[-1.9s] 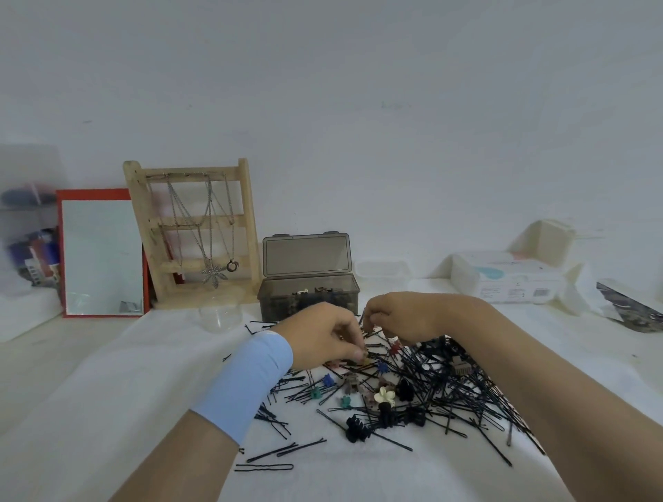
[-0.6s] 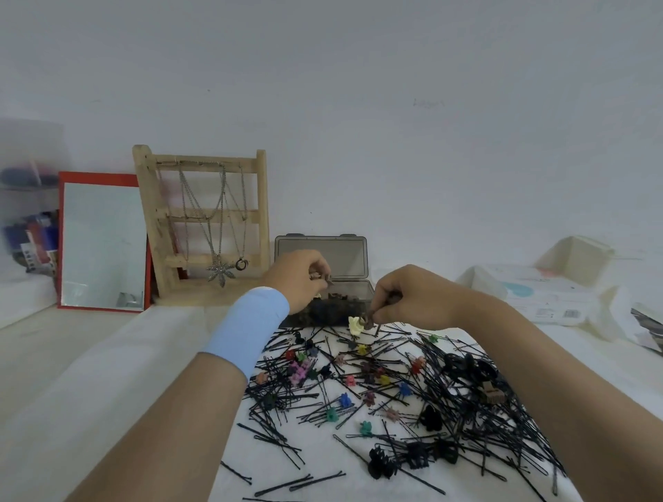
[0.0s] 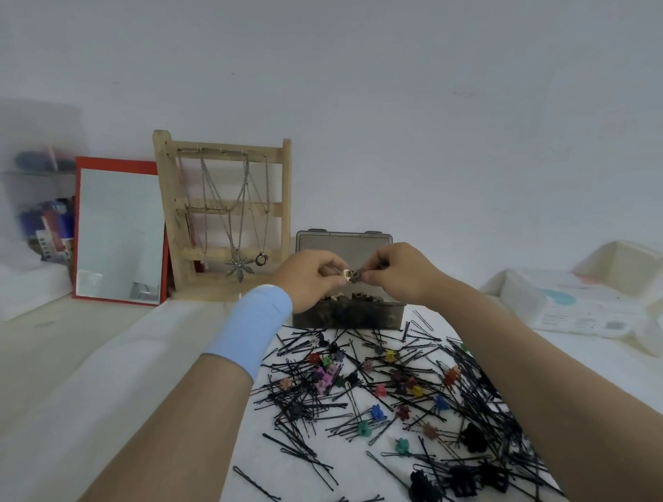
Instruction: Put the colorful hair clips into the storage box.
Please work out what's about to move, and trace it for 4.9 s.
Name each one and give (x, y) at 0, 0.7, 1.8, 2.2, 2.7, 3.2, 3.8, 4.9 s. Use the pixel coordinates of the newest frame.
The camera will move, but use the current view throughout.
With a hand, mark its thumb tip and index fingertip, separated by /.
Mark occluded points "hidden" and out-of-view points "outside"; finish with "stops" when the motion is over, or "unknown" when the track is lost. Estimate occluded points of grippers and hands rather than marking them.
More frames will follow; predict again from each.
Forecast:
small clear round container: hidden hidden hidden hidden hidden hidden (247, 313) (370, 332)
cream flower hair clip: (349, 275) hidden (339, 297) (324, 296) stops
red mini hair clip: (314, 358) (314, 358) (314, 358) (314, 358) (314, 358) (314, 358) (314, 358) (365, 321)
left hand: (345, 279)/(350, 271) (330, 303)/(335, 305) (325, 308)/(331, 298) (327, 279)/(330, 279) (317, 359)/(325, 353) (282, 307)/(285, 299) (262, 328)/(252, 280) (379, 361)/(376, 299)
right hand: (359, 275)/(363, 277) (352, 313)/(334, 321) (356, 292)/(349, 284) (349, 280)/(339, 276) (338, 361)/(329, 355) (321, 357)/(317, 354) (320, 361)/(314, 356) (392, 322)/(388, 320)

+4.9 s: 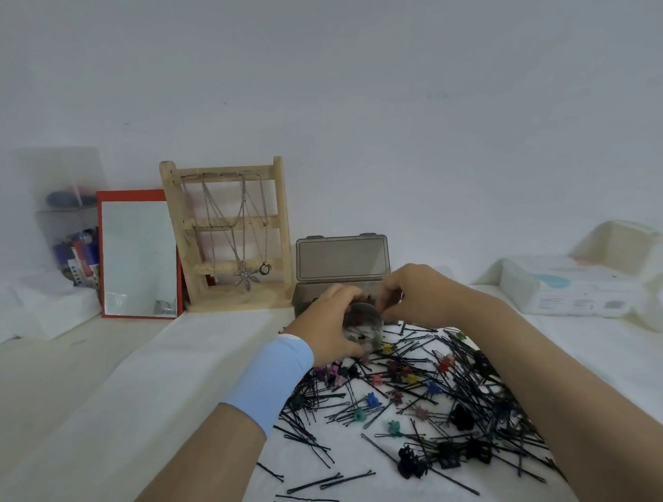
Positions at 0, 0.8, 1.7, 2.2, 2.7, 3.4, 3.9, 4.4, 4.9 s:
orange-red mini hair clip: (444, 364) (444, 364) (418, 327) (404, 307) (355, 325) hidden hidden hidden hidden
left hand: (374, 354)/(369, 296) (334, 349)/(331, 352) (388, 326)/(391, 327) (394, 356)/(398, 347) (347, 320)/(350, 309) (339, 353)/(345, 347) (348, 322)/(358, 316) (347, 374)/(350, 370) (341, 334)/(354, 331)
right hand: (383, 316)/(378, 315) (374, 312)/(366, 306) (450, 358)/(437, 357) (412, 309)/(404, 309) (365, 318)/(359, 311) (365, 355)/(354, 353) (371, 322)/(365, 328) (381, 386)/(391, 381) (445, 432)/(425, 429)

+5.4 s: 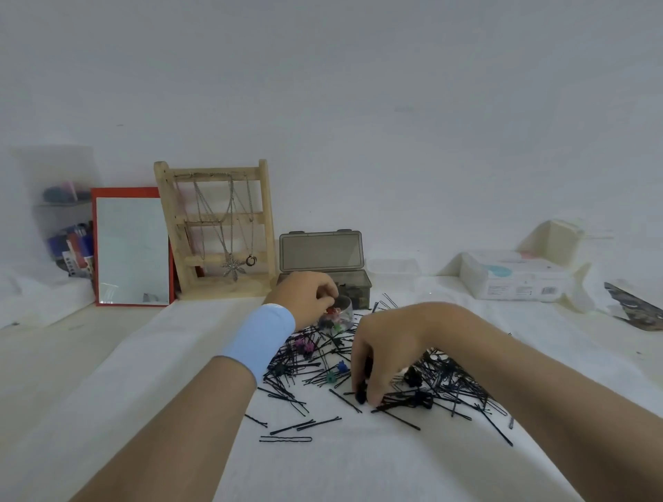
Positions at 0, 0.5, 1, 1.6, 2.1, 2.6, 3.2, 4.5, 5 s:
black flower claw clip: (363, 394) (331, 269) hidden hidden hidden hidden hidden hidden hidden
black claw clip: (423, 398) (423, 398) (423, 398) (423, 398) (403, 343) (386, 297) (329, 268) hidden hidden
left hand: (333, 298)/(337, 298) (323, 346)/(319, 346) (328, 297)/(328, 297) (306, 335)/(317, 340) (296, 334)/(318, 339) (330, 289)/(339, 282) (325, 309)/(330, 296) (325, 295)/(330, 283) (346, 359)/(353, 358)
right hand: (366, 400)/(352, 391) (331, 273)/(331, 272) (361, 331)/(372, 327) (400, 379)/(389, 364) (422, 408)/(422, 395) (385, 311)/(380, 315) (325, 277)/(322, 271) (353, 306)/(353, 306) (371, 349)/(367, 344)

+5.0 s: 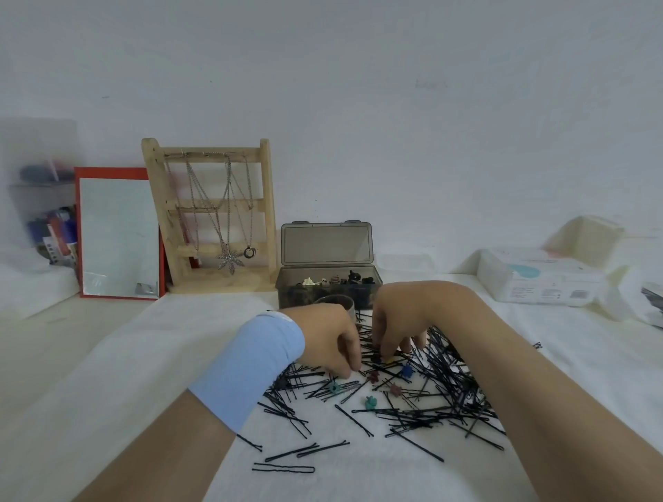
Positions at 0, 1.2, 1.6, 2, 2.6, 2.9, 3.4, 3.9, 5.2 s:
small clear round container: (336, 303) (336, 303) (333, 333) (334, 331) stops
blue mini hair clip: (407, 371) (407, 371) (407, 371) (407, 371) (364, 339) (343, 324) hidden hidden hidden
left hand: (354, 369)/(362, 368) (323, 298)/(329, 290) (338, 299)/(346, 291) (387, 346)/(391, 342) (332, 310)/(340, 307) (329, 321)/(331, 320) (343, 377)/(346, 371) (374, 402)/(380, 394) (267, 350)/(272, 349)
right hand: (383, 357)/(378, 351) (354, 307)/(342, 307) (385, 357)/(381, 349) (406, 353)/(398, 346) (387, 331)/(384, 331) (346, 317)/(351, 316) (383, 361)/(371, 360) (395, 403)/(411, 388) (278, 382)/(271, 376)

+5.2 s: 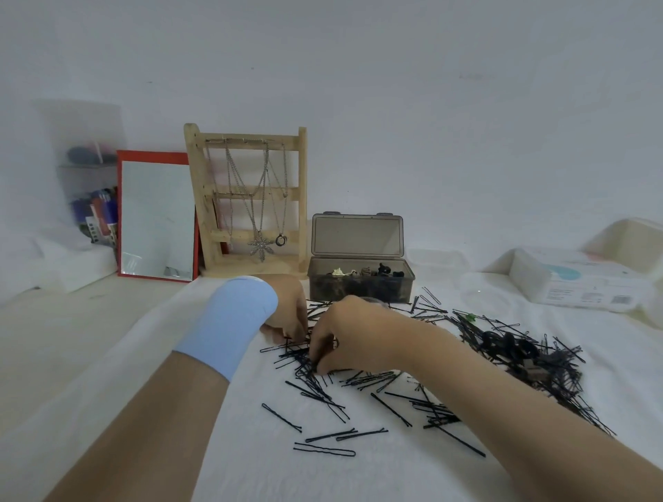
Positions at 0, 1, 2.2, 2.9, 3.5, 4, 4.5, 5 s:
small clear round container: (372, 303) (372, 320) (386, 313) stops
brown claw clip: (536, 372) (536, 372) (536, 372) (536, 372) (536, 372) (536, 372) (449, 300) (386, 248)
black rounded claw clip: (494, 343) hidden (502, 333) (476, 295) hidden hidden (428, 266) hidden
black rounded claw clip: (525, 349) hidden (540, 351) (523, 295) (508, 278) hidden hidden hidden
left hand: (302, 335)/(306, 335) (379, 314)/(369, 283) (492, 345)/(496, 325) (468, 304)/(465, 295) (502, 304)/(493, 317) (475, 319)/(462, 298) (427, 275)/(422, 258) (364, 260)/(361, 234)
right hand: (314, 367)/(307, 361) (389, 293)/(381, 292) (514, 343)/(526, 339) (508, 286)/(507, 284) (497, 264)/(487, 280) (511, 294)/(498, 299) (482, 301)/(473, 303) (375, 262)/(366, 232)

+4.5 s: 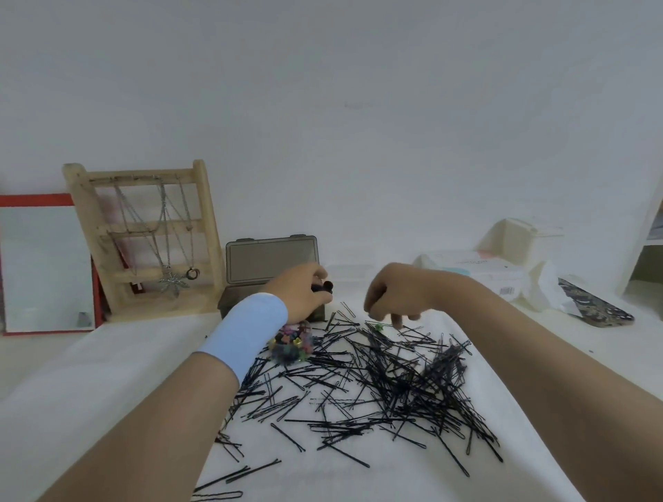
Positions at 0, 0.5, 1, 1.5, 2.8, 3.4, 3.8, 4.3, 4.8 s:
small clear round container: (292, 343) (292, 343) (292, 344) (258, 330) (226, 333) (188, 334) (163, 335) stops
brown claw clip: (348, 311) (294, 272) hidden hidden hidden hidden hidden hidden hidden
left hand: (330, 294)/(328, 277) (273, 285)/(271, 260) (316, 350)/(310, 314) (271, 351)/(270, 313) (230, 354)/(232, 298) (211, 329)/(219, 325) (241, 334)/(246, 333) (253, 322)/(246, 303) (272, 324)/(285, 318)
right hand: (378, 313)/(371, 316) (283, 287)/(276, 257) (385, 330)/(371, 328) (283, 300)/(284, 305) (252, 303)/(241, 299) (260, 339)/(227, 350) (312, 296)/(303, 300) (308, 312)/(281, 312) (318, 303)/(293, 313)

